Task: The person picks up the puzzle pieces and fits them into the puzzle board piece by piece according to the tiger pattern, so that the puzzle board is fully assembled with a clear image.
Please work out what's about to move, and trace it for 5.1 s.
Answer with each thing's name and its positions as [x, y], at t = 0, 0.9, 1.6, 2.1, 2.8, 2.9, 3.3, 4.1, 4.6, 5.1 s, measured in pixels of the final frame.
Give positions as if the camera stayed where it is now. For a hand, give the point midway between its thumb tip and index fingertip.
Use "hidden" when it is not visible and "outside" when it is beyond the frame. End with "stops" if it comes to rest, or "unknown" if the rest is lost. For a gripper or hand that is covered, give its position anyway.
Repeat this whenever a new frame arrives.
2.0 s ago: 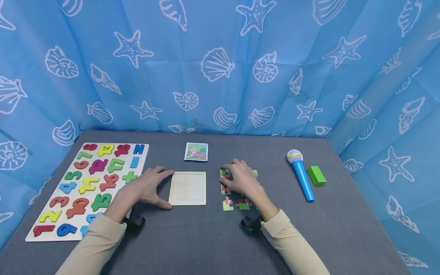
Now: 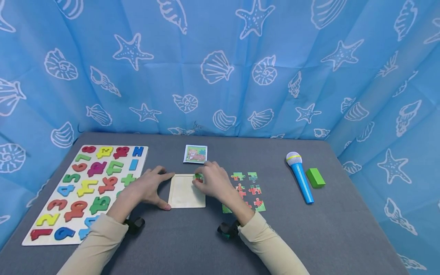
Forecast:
green corner puzzle piece: [199, 177] [178, 180] stops
right hand: [198, 178] [178, 181] [182, 182] [183, 180] [183, 180] [185, 179] [203, 173] [236, 174] stops

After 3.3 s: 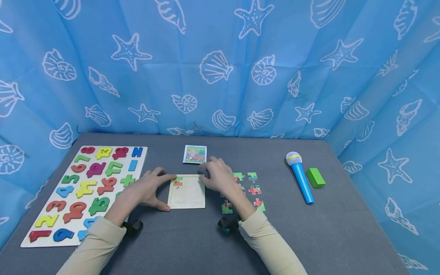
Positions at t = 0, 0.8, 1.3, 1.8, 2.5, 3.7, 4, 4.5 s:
green and orange edge puzzle piece: [239, 176] [239, 176] [237, 176] [236, 176] [223, 175] [190, 180] [186, 179] [185, 179]
right hand: [203, 173] [235, 175] [236, 178] [234, 177] [221, 177] [188, 182] [185, 182] [184, 180]

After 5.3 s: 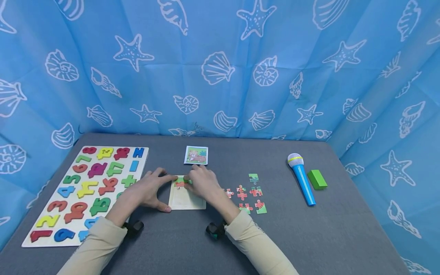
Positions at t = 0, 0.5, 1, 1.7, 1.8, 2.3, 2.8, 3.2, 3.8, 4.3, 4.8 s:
green and teal corner puzzle piece: [254, 178] [254, 178] [254, 178] [254, 178] [254, 178] [254, 178] [254, 178] [254, 177] [253, 177] [249, 175] [230, 174]
right hand: [188, 184] [188, 184] [188, 183] [205, 174] [210, 173] [233, 171] [248, 174] [253, 177] [252, 178] [248, 176] [228, 175]

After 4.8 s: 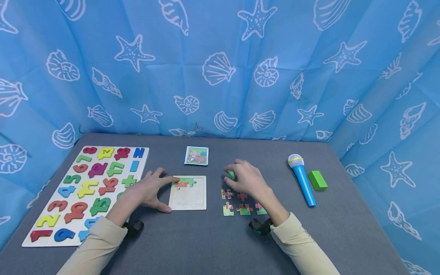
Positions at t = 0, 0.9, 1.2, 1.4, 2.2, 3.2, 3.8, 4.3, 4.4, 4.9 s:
green and teal corner puzzle piece: [230, 175] [200, 180] [198, 181] stops
right hand: [228, 176] [199, 182] [197, 182] [197, 182] [197, 184] [203, 187] [223, 184] [232, 188] [230, 191] [225, 196]

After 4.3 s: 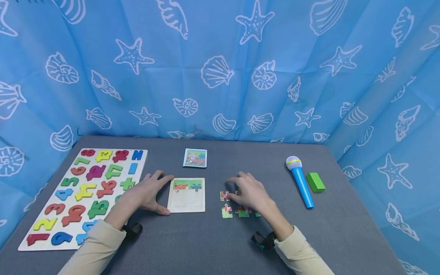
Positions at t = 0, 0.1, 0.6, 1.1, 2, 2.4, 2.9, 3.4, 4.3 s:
tiger face edge puzzle piece: [225, 196] [225, 196] [225, 195] [225, 195] [213, 188] [194, 187] [178, 190] [177, 191] [176, 194]
right hand: [230, 190] [229, 193] [224, 198] [223, 198] [211, 190] [193, 189] [177, 193] stops

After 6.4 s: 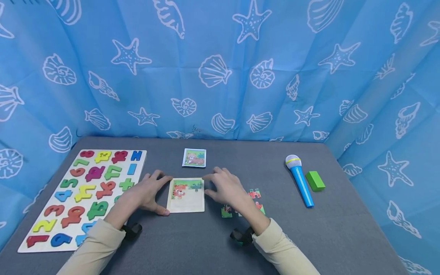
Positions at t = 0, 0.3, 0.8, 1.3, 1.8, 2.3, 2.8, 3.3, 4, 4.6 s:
orange center puzzle piece: [239, 194] [239, 194] [239, 194] [240, 192] [239, 192] [236, 192] [231, 193] [220, 192] [196, 194] [184, 193]
right hand: [208, 186] [219, 186] [236, 192] [239, 195] [237, 195] [235, 195] [230, 195] [218, 193] [195, 195] [183, 196]

